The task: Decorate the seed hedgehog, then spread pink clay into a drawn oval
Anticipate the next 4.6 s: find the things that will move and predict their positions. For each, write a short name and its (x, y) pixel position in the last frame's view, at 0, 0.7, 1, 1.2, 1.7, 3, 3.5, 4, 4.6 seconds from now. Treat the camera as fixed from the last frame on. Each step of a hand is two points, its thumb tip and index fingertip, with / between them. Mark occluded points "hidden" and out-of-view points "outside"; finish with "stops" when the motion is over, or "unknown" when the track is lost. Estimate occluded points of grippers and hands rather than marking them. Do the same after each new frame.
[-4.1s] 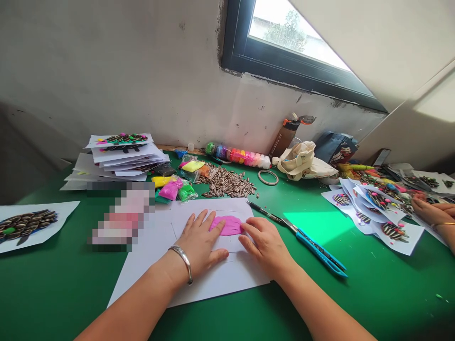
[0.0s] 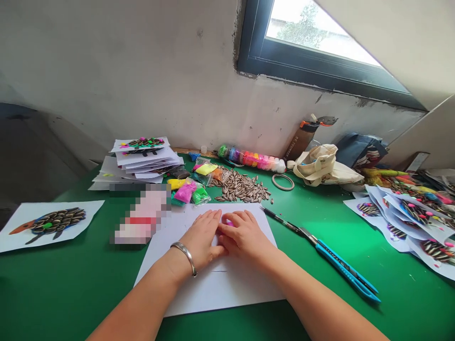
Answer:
flattened pink clay: (229, 224) (229, 231) (233, 231) (235, 230) stops
left hand: (224, 247)/(222, 214) (225, 248)/(221, 218) (230, 252)/(224, 218) (233, 257)/(227, 220) unknown
right hand: (223, 234)/(215, 228) (226, 240)/(219, 221) (239, 242)/(236, 220) (241, 249)/(242, 222) (236, 251)/(238, 220) (233, 248)/(233, 220) (245, 241)/(245, 216) (240, 246)/(242, 219) (240, 242)/(241, 218)

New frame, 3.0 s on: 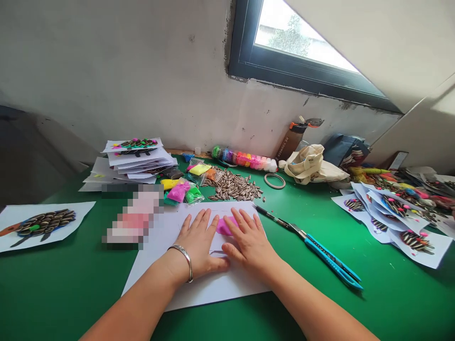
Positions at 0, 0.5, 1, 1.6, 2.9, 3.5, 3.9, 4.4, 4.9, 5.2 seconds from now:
right hand: (225, 245)/(226, 218) (237, 238)/(238, 214) (232, 243)/(235, 217) (233, 239)/(234, 216) (249, 248)/(242, 219) (250, 252)/(241, 226) (253, 248)/(242, 229) (255, 248)/(245, 229) stops

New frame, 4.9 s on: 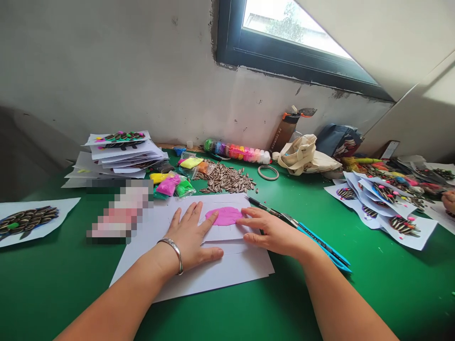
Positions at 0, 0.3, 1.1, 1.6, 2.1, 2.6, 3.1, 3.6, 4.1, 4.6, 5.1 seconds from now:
right hand: (245, 237)/(235, 223) (245, 237)/(235, 223) (236, 244)/(229, 218) (222, 250)/(217, 226) (220, 247)/(215, 227) (223, 243)/(218, 224) (236, 228)/(233, 212) (230, 230)/(230, 212) (237, 226)/(235, 212) stops

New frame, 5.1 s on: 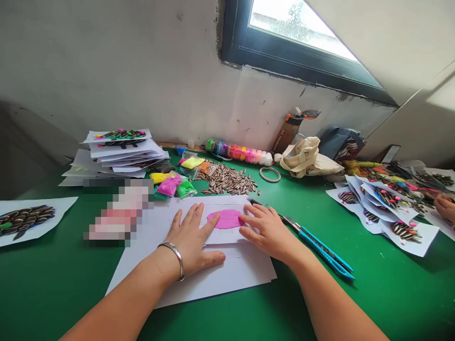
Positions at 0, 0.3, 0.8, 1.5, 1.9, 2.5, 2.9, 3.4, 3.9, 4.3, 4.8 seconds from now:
right hand: (242, 229)/(237, 218) (241, 229)/(237, 216) (240, 229)/(237, 210) (245, 218)/(242, 204) (241, 218)/(237, 219) (225, 224)/(223, 213) (225, 225)/(224, 212) (225, 226)/(224, 212) (225, 226)/(225, 215) (226, 226)/(224, 213) (222, 230)/(224, 213)

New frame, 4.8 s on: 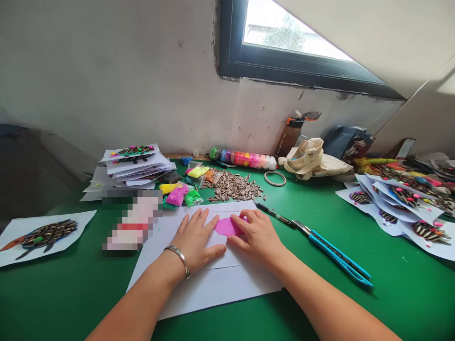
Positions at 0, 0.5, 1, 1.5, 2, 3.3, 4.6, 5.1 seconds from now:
right hand: (229, 236)/(231, 220) (224, 236)/(229, 220) (225, 233)/(230, 219) (226, 228)/(230, 220) (232, 235)/(232, 221) (246, 232)/(238, 219) (252, 224)/(244, 216) (256, 232)/(249, 226)

